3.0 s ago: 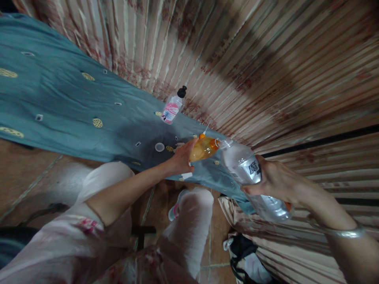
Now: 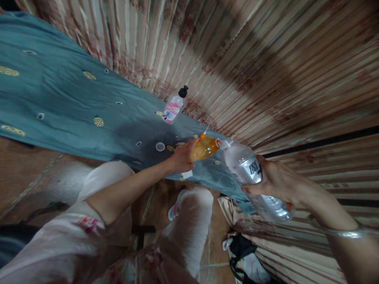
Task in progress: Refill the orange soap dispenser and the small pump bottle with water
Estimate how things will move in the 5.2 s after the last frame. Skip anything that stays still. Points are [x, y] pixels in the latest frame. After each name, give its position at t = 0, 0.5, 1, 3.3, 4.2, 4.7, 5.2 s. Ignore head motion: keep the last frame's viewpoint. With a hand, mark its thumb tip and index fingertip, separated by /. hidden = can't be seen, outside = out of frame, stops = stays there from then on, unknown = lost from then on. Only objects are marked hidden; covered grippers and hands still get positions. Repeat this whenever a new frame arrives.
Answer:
large clear water bottle: [255, 178] [255, 178] hidden [254, 178] [255, 178] [249, 176] [245, 175]

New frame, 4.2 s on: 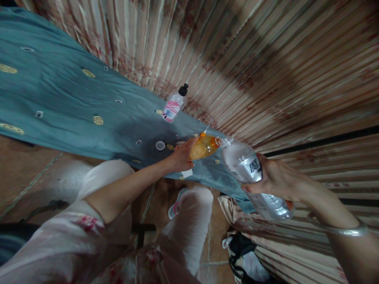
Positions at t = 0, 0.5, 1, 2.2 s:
large clear water bottle: [255, 177] [250, 175] [245, 174] [223, 171]

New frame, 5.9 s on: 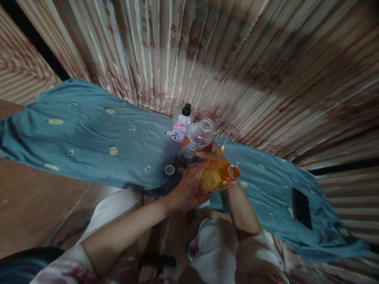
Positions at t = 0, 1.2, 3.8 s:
orange soap dispenser bottle: [212, 177] [203, 166] [207, 164]
white wiping tissue: [204, 204] hidden [215, 191]
left hand: [210, 197]/[211, 164] [208, 181]/[204, 154] [214, 184]/[207, 160]
right hand: [192, 152]/[196, 137] [199, 185]/[199, 177] [212, 191]/[214, 173]

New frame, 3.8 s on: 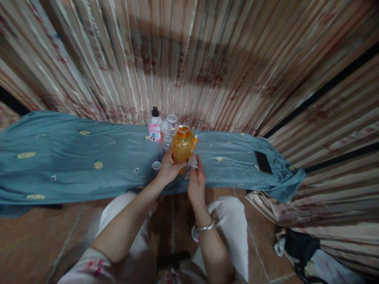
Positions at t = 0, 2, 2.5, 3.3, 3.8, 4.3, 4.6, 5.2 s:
orange soap dispenser bottle: [182, 148] [192, 153] [189, 152] [194, 161] [192, 159] [192, 155] [192, 159] [194, 162]
white wiping tissue: [192, 163] [185, 188] [193, 176] [200, 137] [191, 133] [204, 139] [192, 130] [179, 147]
left hand: [191, 160]/[182, 146] [192, 158]/[178, 136] [196, 162]/[184, 143] [200, 175]/[190, 150] [199, 170]/[189, 149] [201, 167]/[188, 145] [203, 169]/[193, 151] [203, 169]/[199, 152]
right hand: [191, 165]/[191, 154] [199, 168]/[197, 168] [186, 171]/[192, 161] [201, 136]/[204, 125] [188, 132]/[192, 123] [191, 137]/[204, 124] [190, 135]/[197, 121] [207, 126]/[192, 135]

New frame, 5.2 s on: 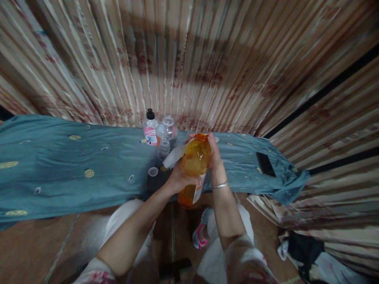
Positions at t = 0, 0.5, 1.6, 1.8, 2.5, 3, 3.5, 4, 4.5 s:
orange soap dispenser bottle: [194, 169] [188, 160] hidden hidden hidden [181, 156] [184, 156] [188, 156] [193, 160]
white wiping tissue: [176, 155] [203, 167] [193, 191] [192, 180] stops
orange pump head with tube: hidden hidden [194, 143] [194, 143] [194, 143] [195, 142] [213, 145] [289, 167] hidden
left hand: [204, 178]/[199, 158] [200, 169]/[187, 149] unknown
right hand: [208, 130]/[191, 139] [198, 159]/[194, 149] [201, 175]/[196, 178] [199, 163]/[196, 165] [191, 151]/[192, 150] [189, 140]/[192, 139] [209, 145]/[211, 144] [291, 171]/[283, 161] unknown

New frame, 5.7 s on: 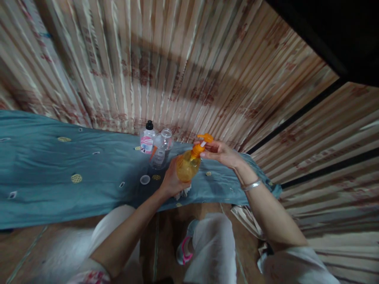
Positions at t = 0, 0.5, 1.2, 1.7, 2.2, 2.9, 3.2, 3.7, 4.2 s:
right hand: [199, 158]/[193, 148] [193, 156]/[192, 147] [188, 155]/[193, 146] [191, 155]/[192, 144] [191, 155]/[189, 143] [188, 155]/[190, 147] stops

